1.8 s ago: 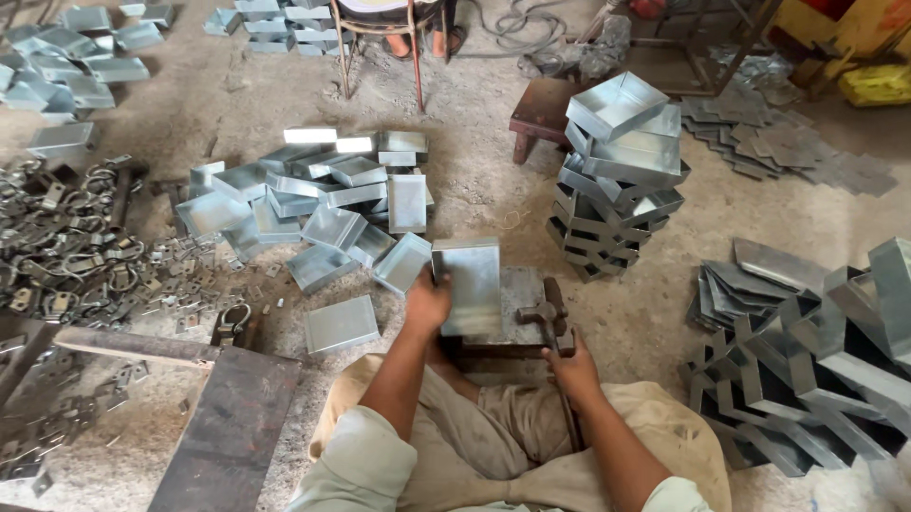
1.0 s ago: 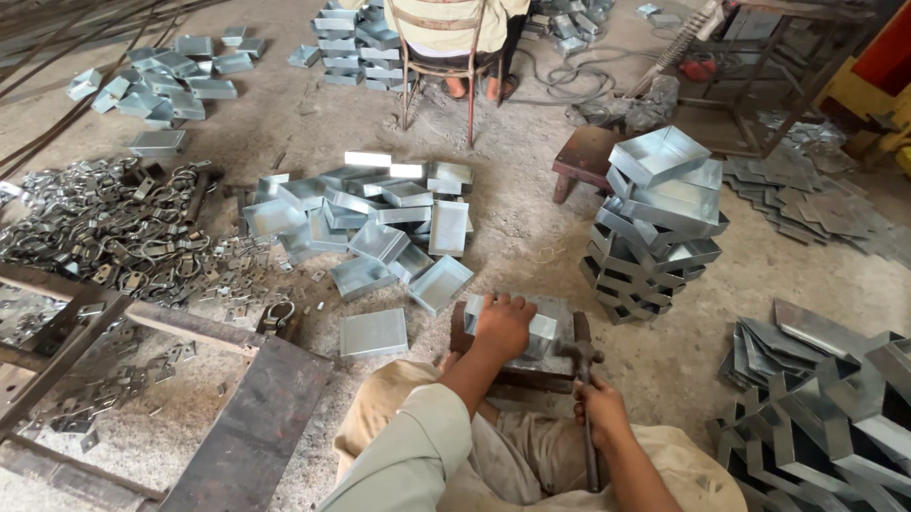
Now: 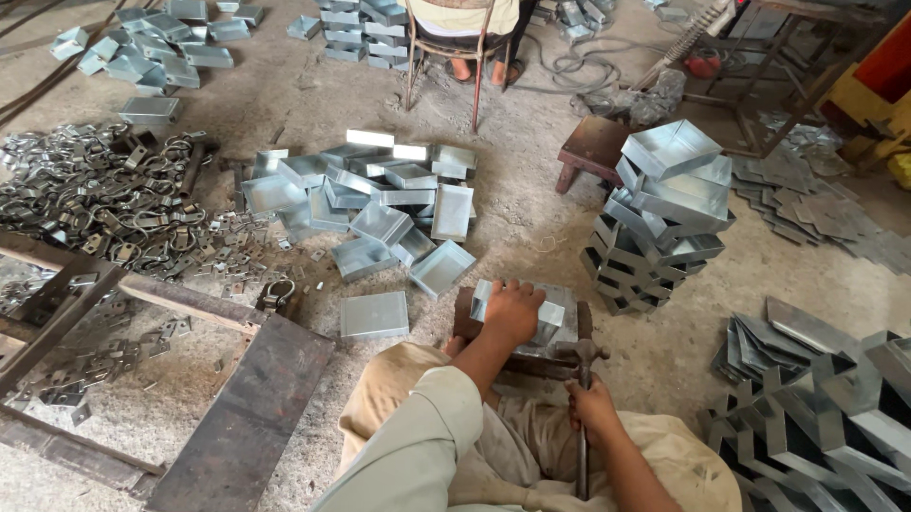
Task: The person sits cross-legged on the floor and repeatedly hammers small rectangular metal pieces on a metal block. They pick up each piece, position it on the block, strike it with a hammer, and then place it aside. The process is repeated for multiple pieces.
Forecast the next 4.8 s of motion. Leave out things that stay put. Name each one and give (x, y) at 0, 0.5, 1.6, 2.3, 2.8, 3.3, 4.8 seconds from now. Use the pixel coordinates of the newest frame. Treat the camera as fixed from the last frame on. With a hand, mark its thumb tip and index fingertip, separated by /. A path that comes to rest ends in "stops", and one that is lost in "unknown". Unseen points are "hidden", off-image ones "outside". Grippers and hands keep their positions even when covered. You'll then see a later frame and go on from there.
ball-peen hammer: (585, 384) (584, 382) (605, 306) (581, 341) (580, 343) (579, 350) (604, 314)
rectangular sheet-metal tray: (518, 311) (514, 315) (504, 311) (503, 310) (508, 314) (502, 316) (528, 295)
left hand: (529, 313)/(536, 299) (527, 313)/(533, 299) (517, 310)/(522, 302) (514, 311)/(520, 301) (520, 315)/(512, 285) (516, 317)/(504, 287) (540, 339)/(503, 269)
right hand: (566, 380)/(573, 377) (570, 387)/(578, 371) (601, 318)/(613, 300) (579, 352)/(582, 339) (577, 355)/(579, 344) (576, 354)/(574, 351) (592, 338)/(608, 318)

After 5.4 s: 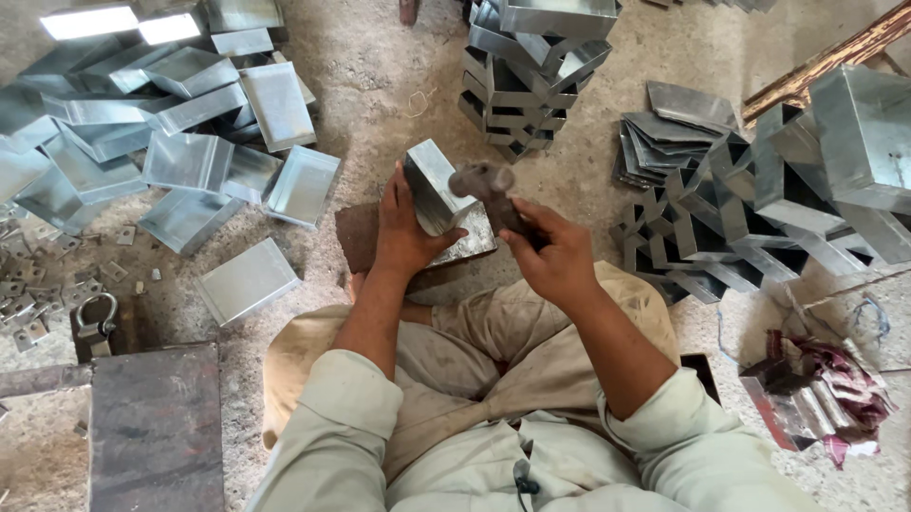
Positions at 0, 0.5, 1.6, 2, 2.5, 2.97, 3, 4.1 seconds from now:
ball-peen hammer: (501, 208) (531, 203) (527, 236) (523, 236) (523, 237) (569, 201) (590, 196) (509, 204)
rectangular sheet-metal tray: (437, 186) (421, 224) (397, 223) (388, 225) (400, 216) (417, 213) stops
left hand: (466, 236)/(397, 163) (432, 243)/(384, 177) (428, 244)/(379, 189) (408, 241)/(390, 192) (373, 213)/(373, 190) (419, 221)/(420, 197) stops
right hand: (505, 235)/(515, 203) (527, 232)/(546, 205) (519, 233)/(525, 228) (515, 231)/(521, 227) (515, 234)/(523, 229) (559, 227)/(580, 190) (579, 226)/(604, 194) (513, 230)/(516, 201)

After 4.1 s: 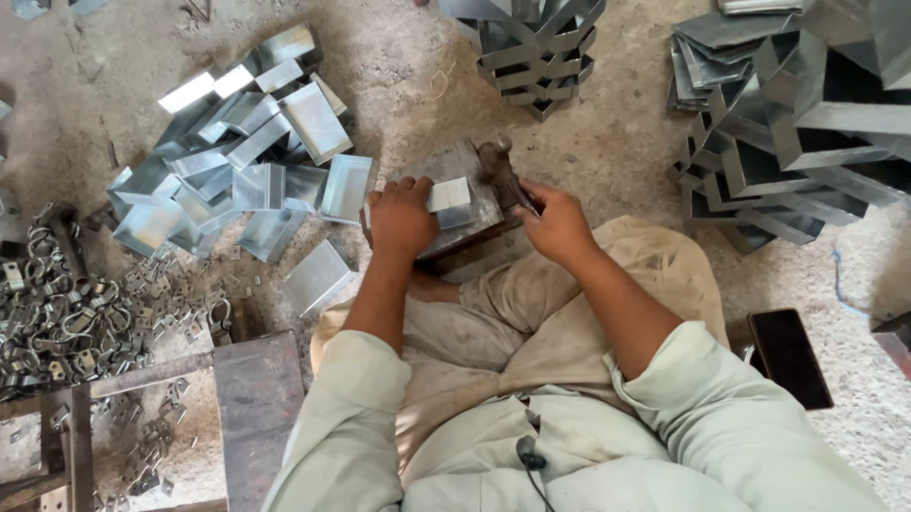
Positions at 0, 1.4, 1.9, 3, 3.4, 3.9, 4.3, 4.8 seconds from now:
ball-peen hammer: (512, 185) (495, 178) (457, 182) (444, 202) (412, 217) (392, 236) (428, 223) (475, 167)
rectangular sheet-metal tray: (426, 206) (454, 199) (483, 173) (486, 153) (490, 153) (490, 157) (492, 157) (457, 227)
left hand: (423, 212)/(427, 191) (461, 243)/(423, 175) (471, 227)/(406, 164) (477, 213)/(403, 158) (481, 215)/(408, 157) (482, 219)/(407, 160) (478, 221)/(405, 159) (419, 213)/(440, 230)
right hand: (518, 211)/(520, 180) (527, 213)/(528, 177) (520, 210)/(524, 168) (512, 222)/(513, 187) (488, 227)/(487, 196) (482, 235)/(474, 212) (497, 233)/(497, 205) (531, 198)/(546, 166)

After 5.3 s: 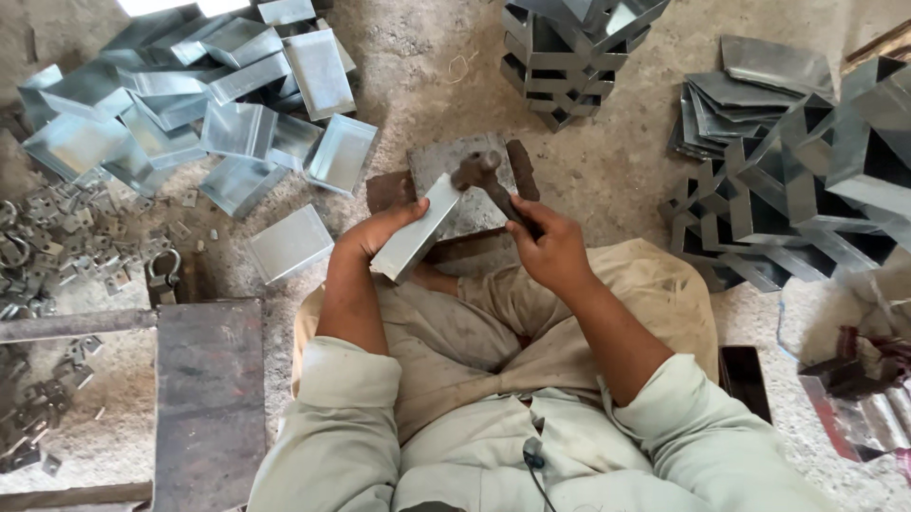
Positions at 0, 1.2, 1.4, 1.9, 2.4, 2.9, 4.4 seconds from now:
ball-peen hammer: (498, 196) (495, 210) (492, 212) (479, 213) (479, 213) (479, 213) (534, 150)
rectangular sheet-metal tray: (417, 228) (234, 70) stops
rectangular sheet-metal tray: outside outside outside outside outside outside (404, 190)
left hand: (426, 206)/(415, 197) (398, 179)/(366, 158) (397, 178)/(367, 158) (403, 157)/(379, 135) (402, 140)/(384, 123) (385, 134)/(390, 133) (395, 200)/(404, 176)
right hand: (510, 225)/(516, 199) (498, 238)/(505, 204) (502, 231)/(514, 199) (533, 179)/(544, 163) outside (520, 7)/(514, 6) (544, 200)/(558, 171)

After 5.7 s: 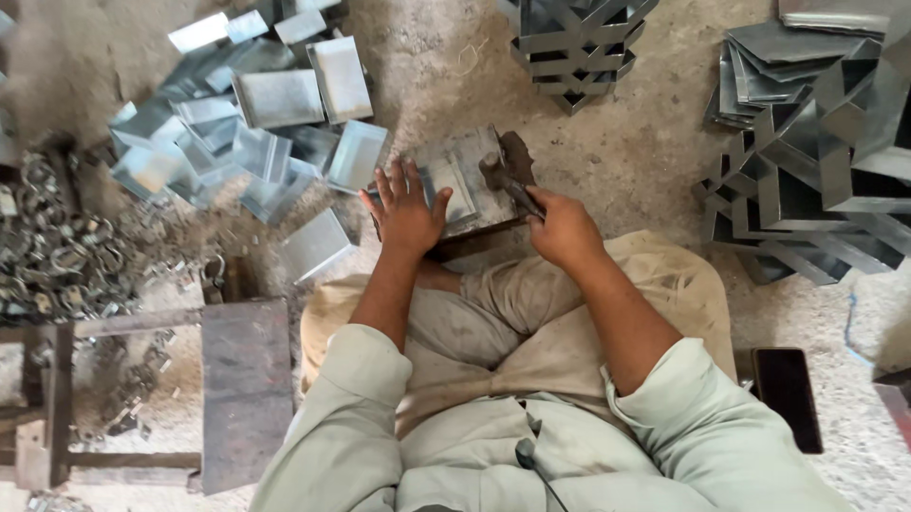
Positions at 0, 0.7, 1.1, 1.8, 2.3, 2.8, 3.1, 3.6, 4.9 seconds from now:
ball-peen hammer: (515, 191) (495, 200) (501, 202) (525, 197) (563, 157) (502, 191) (479, 191) (679, 112) (543, 186)
rectangular sheet-metal tray: (420, 196) (420, 193) (419, 193) (438, 225) (442, 224) (448, 226) (446, 229) (426, 168) (437, 163)
left hand: (448, 192)/(409, 161) (436, 179)/(409, 158) (434, 179)/(408, 157) (439, 220)/(409, 193) (433, 202)/(414, 187) (440, 204)/(416, 187) (440, 206)/(415, 188) (457, 215)/(380, 147) (454, 212)/(387, 146)
right hand: (530, 216)/(529, 184) (508, 222)/(503, 196) (511, 219)/(507, 195) (531, 219)/(538, 185) (542, 201)/(552, 180) (500, 221)/(505, 192) (484, 218)/(487, 189) (612, 188)/(644, 157) (532, 220)/(546, 197)

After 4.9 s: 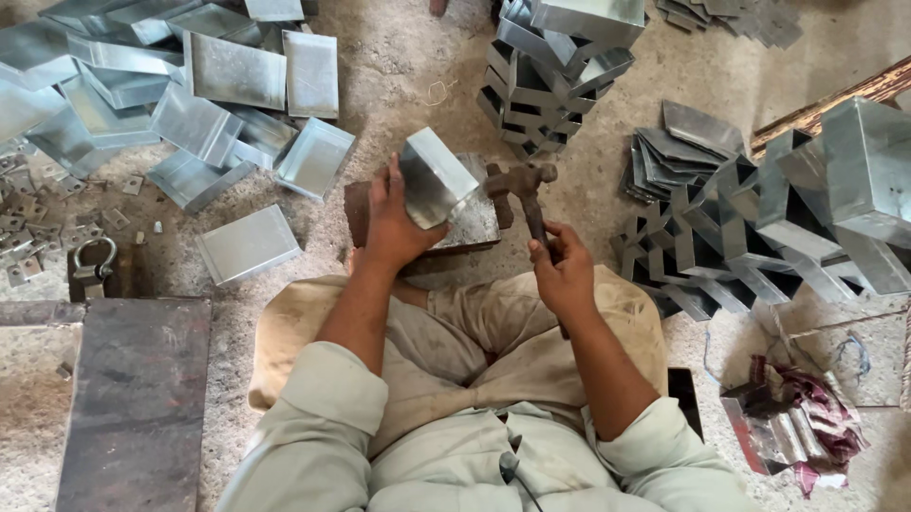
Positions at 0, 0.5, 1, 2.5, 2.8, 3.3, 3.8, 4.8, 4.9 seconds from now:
ball-peen hammer: (532, 213) (521, 242) (530, 240) (516, 203) (539, 189) (514, 193) (504, 219) (511, 221) (517, 224)
rectangular sheet-metal tray: (437, 178) (429, 193) (436, 209) (406, 204) (407, 200) (407, 198) (408, 204) (426, 213) (414, 236)
left hand: (448, 228)/(391, 152) (443, 227)/(398, 173) (428, 234)/(418, 180) (419, 198)/(427, 187) (419, 198)/(426, 186) (420, 197)/(427, 186) (413, 197)/(421, 180) (429, 255)/(395, 176) (423, 243)/(381, 185)
right hand: (529, 243)/(539, 223) (518, 254)/(517, 244) (522, 251)/(522, 243) (536, 241)/(541, 206) (540, 236)/(555, 200) (521, 238)/(526, 202) (514, 253)/(514, 218) (519, 252)/(523, 220) (524, 256)/(528, 224)

